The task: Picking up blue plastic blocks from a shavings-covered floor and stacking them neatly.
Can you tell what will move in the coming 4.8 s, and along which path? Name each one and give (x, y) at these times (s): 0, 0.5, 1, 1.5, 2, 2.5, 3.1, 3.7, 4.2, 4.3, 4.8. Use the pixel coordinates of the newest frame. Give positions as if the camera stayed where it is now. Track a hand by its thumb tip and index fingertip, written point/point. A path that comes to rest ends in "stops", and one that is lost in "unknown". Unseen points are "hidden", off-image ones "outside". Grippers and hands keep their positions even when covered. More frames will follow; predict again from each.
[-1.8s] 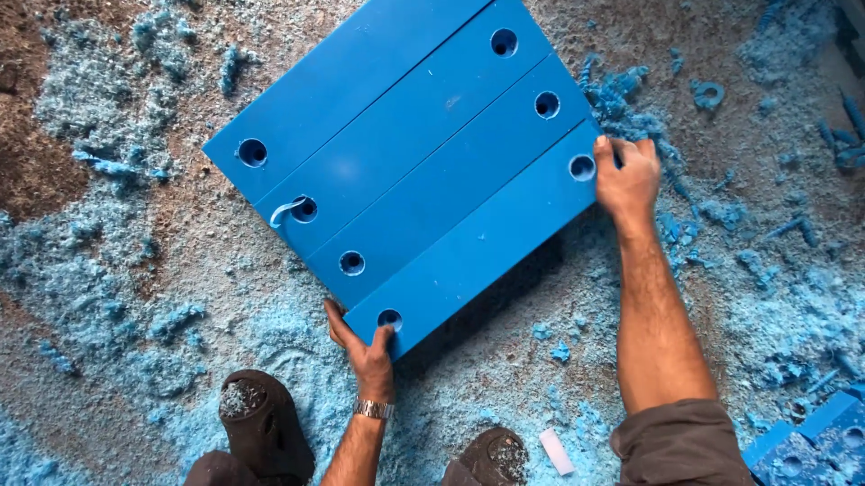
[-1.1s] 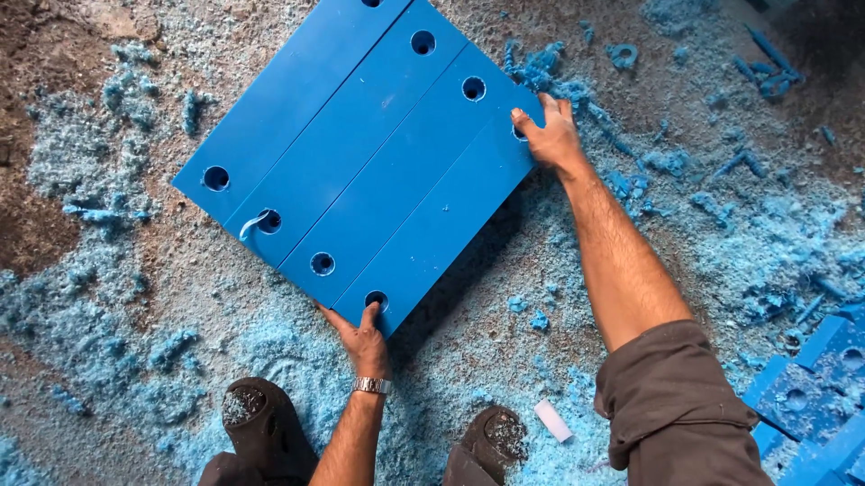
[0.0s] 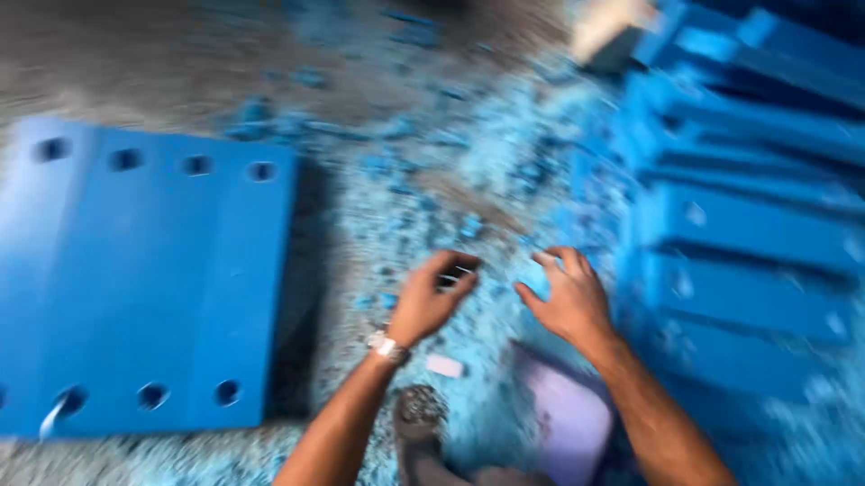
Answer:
purple dustpan: (565, 412) (565, 412) (565, 412) outside outside stops
bundle of blue plastic blocks: (750, 362) (750, 362) (750, 362) (750, 362) (750, 362) (750, 362) (761, 375) (651, 372) (570, 362) (570, 364) (546, 358)
left hand: (485, 291)/(487, 275) (507, 308)/(511, 303) (541, 340)/(541, 330) (572, 464)/(579, 426) (555, 417)/(553, 403) (552, 374)/(550, 362) (602, 344)/(595, 328) (541, 343)/(517, 333) (455, 321)/(440, 313) (456, 322)/(442, 318) (429, 294)/(424, 303)
right hand: (530, 290)/(548, 261) (641, 354)/(695, 328) (630, 369)/(678, 339) (629, 470)/(661, 443) (701, 409)/(675, 408) (677, 375)/(744, 394) (617, 333)/(681, 331) (548, 392)/(597, 362) (671, 340)/(713, 345) (678, 334)/(717, 337) (689, 348)/(682, 364)

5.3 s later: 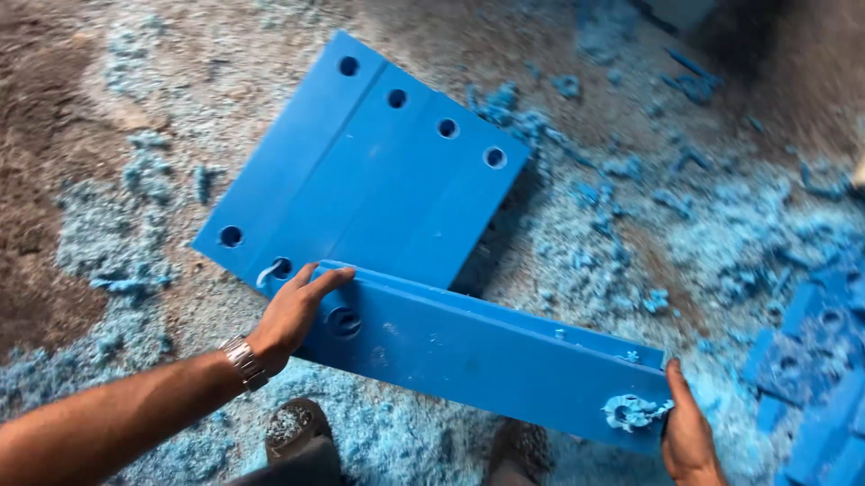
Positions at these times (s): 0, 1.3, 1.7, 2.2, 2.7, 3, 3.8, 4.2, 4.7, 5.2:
bundle of blue plastic blocks: (487, 359) (297, 160) (246, 140) (298, 152) (299, 149) (311, 154) (311, 149) (316, 151) (276, 140) (269, 131)
left hand: (345, 272)/(348, 273) (165, 244)/(206, 249) (216, 253)/(130, 223) (227, 255)/(145, 218) (231, 261)/(151, 214) (234, 269)/(155, 214) (239, 261)/(162, 208) (238, 255)/(157, 207) (240, 267)/(154, 218) (469, 303)/(494, 263)
right hand: (686, 359)/(645, 359) (350, 38)/(365, 32) (391, 2)/outside (356, 37)/(371, 21) (343, 33)/(365, 21) (360, 41)/(383, 28) (355, 40)/(376, 26) (373, 46)/(407, 25) (463, 210)/(476, 181) (642, 441)/(657, 424)

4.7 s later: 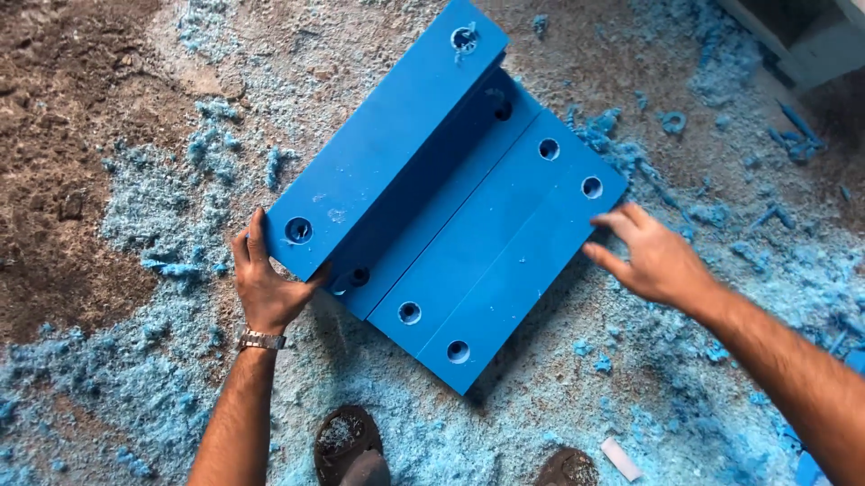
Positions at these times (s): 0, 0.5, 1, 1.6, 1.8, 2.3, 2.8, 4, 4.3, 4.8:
bundle of blue plastic blocks: hidden outside outside outside outside outside outside (420, 206) (436, 187) (435, 177)
left hand: (327, 270)/(253, 211) (617, 361)/(648, 322) outside outside outside/(759, 473) (717, 455)/(665, 410) (777, 466)/(686, 390) (316, 287)/(296, 272) (335, 267)/(315, 258) (315, 293)/(296, 283)
right hand: (588, 248)/(599, 216) outside/(739, 481) outside outside outside outside outside (506, 74)/(515, 81) (515, 58)/(524, 63) (538, 99)/(566, 72)

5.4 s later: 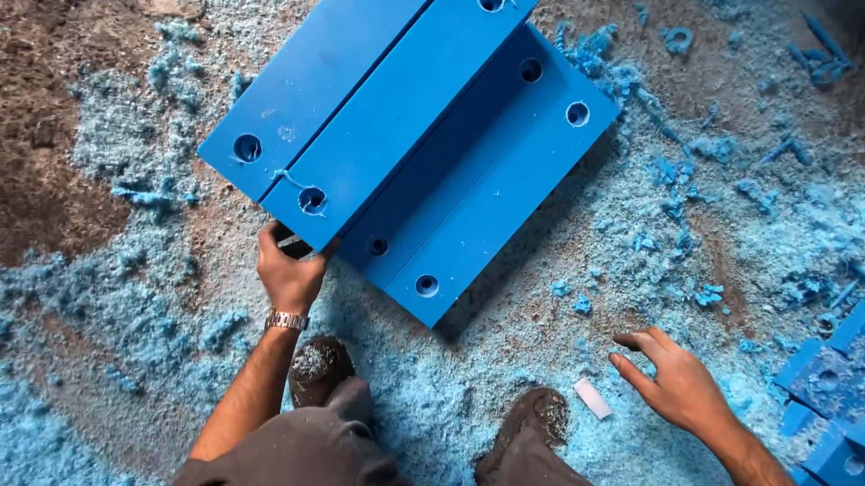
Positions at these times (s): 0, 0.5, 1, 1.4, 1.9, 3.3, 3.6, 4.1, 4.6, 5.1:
bundle of blue plastic blocks: (331, 65) (331, 65) (345, 53) (344, 53) hidden (344, 44) stops
bundle of blue plastic blocks: outside outside outside outside outside outside outside outside (820, 483) outside
left hand: (333, 239)/(282, 224) (341, 258)/(275, 218) (317, 50)/(296, 64) (306, 34)/(295, 51) (692, 346)/(695, 323) (723, 440)/(703, 421) (743, 427)/(725, 415) (722, 404)/(688, 387) (686, 412)/(654, 374) (671, 414)/(645, 369)
right hand: (609, 364)/(612, 339) (612, 387)/(611, 370) (544, 363)/(545, 345) (558, 359)/(561, 345) (720, 476)/(731, 472) outside (788, 451)/(824, 423) (839, 417)/(844, 413) (836, 435)/(836, 452) outside

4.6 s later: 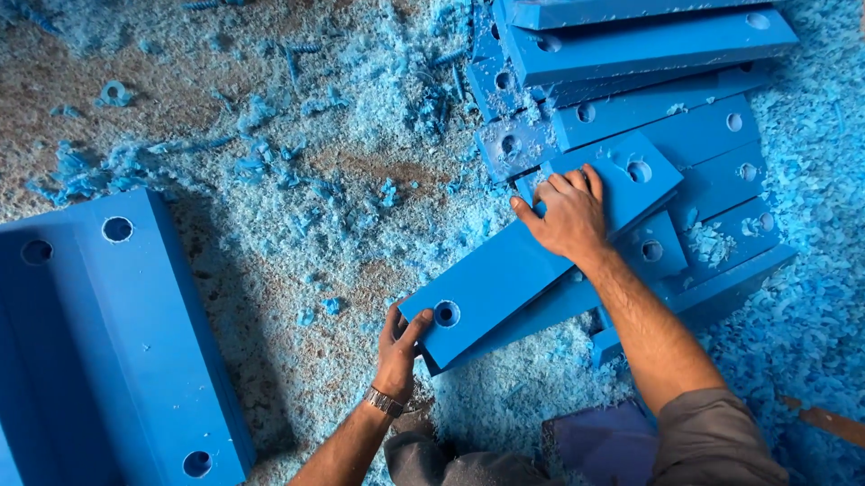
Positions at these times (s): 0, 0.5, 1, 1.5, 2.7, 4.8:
bundle of blue plastic blocks: (541, 246) (547, 316) (567, 317) (341, 310) outside (54, 417)
left hand: (426, 319)/(412, 300) (419, 334)/(401, 307) (404, 337)/(387, 315) (189, 453)/(196, 411) outside unknown
right hand: (512, 207)/(537, 207) (538, 271)/(558, 273) (696, 240)/(693, 239) (443, 103)/(442, 118) outside (6, 249)/(34, 194)

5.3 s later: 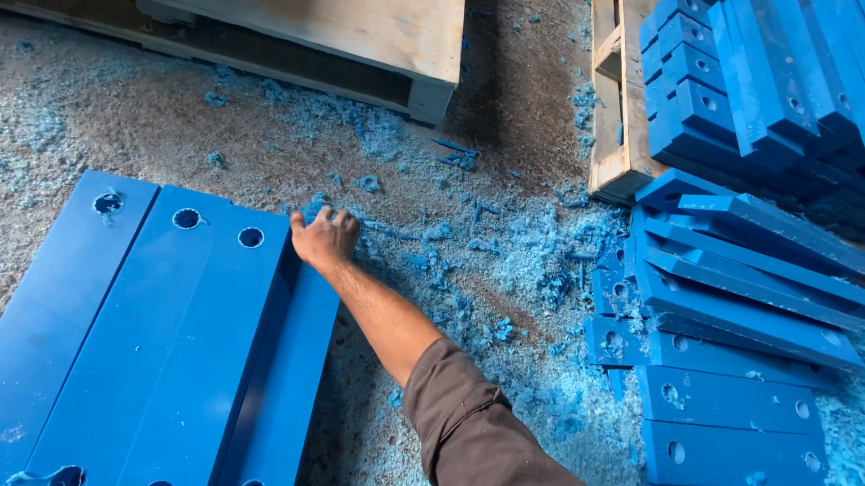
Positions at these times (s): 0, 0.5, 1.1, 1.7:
blue plastic block with two holes: (746, 319) (746, 319) (746, 319) (659, 350)
right hand: (274, 223)/(307, 212) (343, 243)/(367, 235) (661, 299)/(642, 301) (610, 396)/(580, 404)

